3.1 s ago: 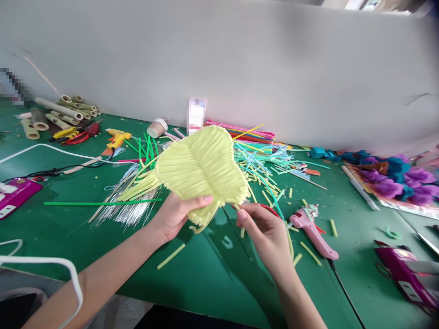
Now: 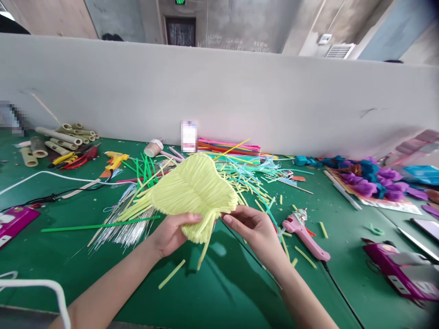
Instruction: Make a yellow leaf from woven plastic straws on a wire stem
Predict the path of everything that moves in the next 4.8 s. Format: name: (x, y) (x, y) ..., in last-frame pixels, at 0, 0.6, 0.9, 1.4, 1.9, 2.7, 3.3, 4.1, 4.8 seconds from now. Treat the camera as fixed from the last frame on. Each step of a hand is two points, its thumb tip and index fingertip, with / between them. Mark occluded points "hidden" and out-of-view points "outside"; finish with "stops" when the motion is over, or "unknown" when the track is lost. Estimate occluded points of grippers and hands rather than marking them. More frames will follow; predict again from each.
yellow woven leaf on a wire stem: (195, 192) (197, 195) (197, 194) (193, 190) (196, 194) (187, 189) (187, 187) (179, 186) (179, 188)
left hand: (202, 216)/(214, 207) (202, 216)/(214, 209) (202, 217)/(214, 211) (201, 216)/(210, 207) (204, 216)/(212, 202) (203, 206)/(207, 197) (204, 205)/(206, 193) (206, 207)/(208, 199) (206, 207)/(210, 196)
right hand: (225, 216)/(223, 215) (232, 220)/(227, 210) (234, 218)/(226, 212) (230, 211)/(224, 221) (228, 211)/(224, 219) (217, 228)/(212, 212) (212, 227)/(210, 219) (210, 232)/(217, 228) (214, 226)/(212, 221)

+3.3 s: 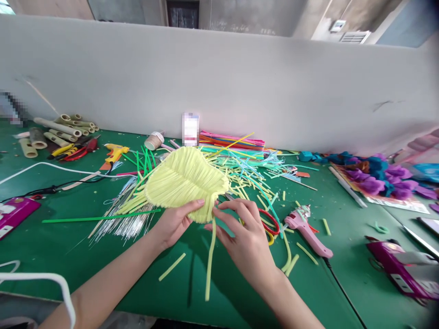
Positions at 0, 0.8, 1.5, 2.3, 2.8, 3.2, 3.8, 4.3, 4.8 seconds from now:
yellow woven leaf on a wire stem: (188, 181) (180, 180) (179, 181) (176, 177) (189, 178) (191, 182) stops
scissors with red and yellow handles: (259, 218) (259, 218) (259, 218) (259, 218) (246, 215) (273, 220) (254, 232) (254, 241) (248, 235)
left hand: (205, 200)/(208, 187) (207, 202)/(210, 194) (207, 202)/(211, 191) (200, 200)/(199, 187) (192, 193)/(197, 179) (194, 194)/(199, 187) (194, 195)/(198, 186) (192, 192)/(199, 186) (195, 195)/(203, 190)
right hand: (213, 222)/(212, 214) (211, 228)/(218, 223) (215, 221)/(214, 217) (212, 226)/(211, 226) (258, 225)/(251, 208) (260, 235)/(265, 206) (251, 239)/(246, 221) (253, 236)/(242, 243) (248, 226)/(235, 237)

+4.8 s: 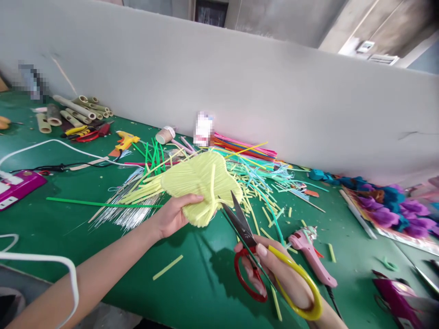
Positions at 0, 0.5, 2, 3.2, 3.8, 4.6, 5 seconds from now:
yellow woven leaf on a wire stem: (202, 184) (203, 184) (206, 190) (201, 179) (219, 177) (221, 184) (225, 186)
scissors with red and yellow handles: (258, 252) (254, 252) (241, 239) (255, 225) (262, 226) stops
left hand: (204, 199)/(211, 194) (205, 202)/(211, 192) (203, 195)/(211, 196) (204, 191)/(203, 174) (221, 214)/(223, 206) (223, 220)/(222, 219) (221, 227)/(220, 221)
right hand: (257, 242)/(239, 249) (252, 235)/(237, 256) (235, 243)/(236, 232) (260, 224)/(260, 216) (230, 211)/(228, 216) (225, 217)/(225, 224) (226, 222)/(227, 229)

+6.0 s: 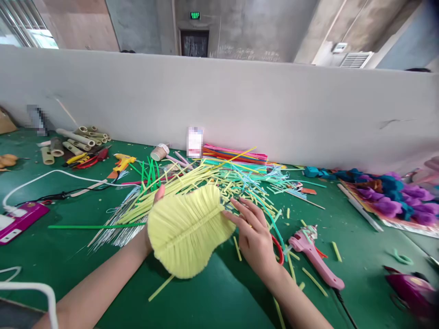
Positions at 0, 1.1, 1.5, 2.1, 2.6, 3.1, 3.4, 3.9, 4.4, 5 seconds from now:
yellow woven leaf on a wire stem: (189, 230) (201, 275) (204, 271) (205, 284) (198, 293) (196, 311) (196, 307) (194, 305) (197, 303) (204, 295)
left hand: (180, 201)/(202, 199) (211, 228)/(211, 230) (212, 230)/(213, 225) (216, 230)/(212, 232) (211, 229)/(209, 233) (201, 242)/(202, 243) (202, 238)/(203, 242) (208, 234)/(205, 240) (199, 229)/(198, 235) (206, 232)/(197, 239)
right hand: (244, 223)/(224, 213) (214, 235)/(218, 239) (217, 232)/(221, 236) (216, 231)/(219, 239) (211, 235)/(213, 246) (204, 250)/(209, 261) (206, 247)/(209, 258) (207, 248)/(209, 258) (206, 248)/(208, 258) (210, 234)/(218, 254)

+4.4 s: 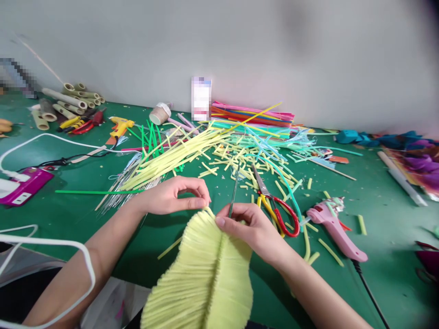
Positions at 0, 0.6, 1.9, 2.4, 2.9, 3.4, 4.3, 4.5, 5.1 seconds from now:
yellow woven leaf on a wire stem: (204, 276) (212, 265) (220, 264) (223, 271) (221, 270) (212, 262) (216, 267) stops
left hand: (207, 200)/(205, 206) (214, 203)/(204, 209) (223, 214)/(218, 218) (227, 223)/(224, 223) (228, 220)/(220, 224) (227, 208)/(220, 211) (228, 216)/(223, 213) (228, 216)/(223, 215) (227, 219)/(221, 212)
right hand: (215, 220)/(217, 229) (219, 205)/(227, 225) (228, 202)/(225, 203) (225, 212)/(223, 214) (223, 210)/(225, 216) (228, 216)/(236, 222) (230, 211)/(228, 212) (230, 213)/(228, 216) (229, 207)/(231, 216)

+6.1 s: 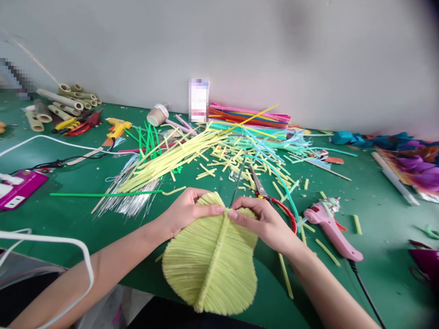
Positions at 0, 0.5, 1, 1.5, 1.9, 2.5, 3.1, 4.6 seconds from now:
yellow woven leaf on a wire stem: (211, 256) (211, 256) (208, 259) (213, 259) (213, 260) (232, 178) (211, 202) (209, 204)
left hand: (226, 210)/(222, 211) (225, 209)/(219, 209) (224, 207)/(220, 208) (224, 203)/(214, 210) (227, 208)/(222, 209) (193, 173)/(193, 138) (202, 242)/(223, 231) (207, 249)/(222, 226)
right hand: (228, 213)/(232, 218) (228, 212)/(232, 219) (227, 216)/(234, 222) (227, 206)/(232, 211) (227, 204)/(225, 196) (256, 190)/(253, 188) (234, 243)/(222, 238) (215, 252)/(210, 241)

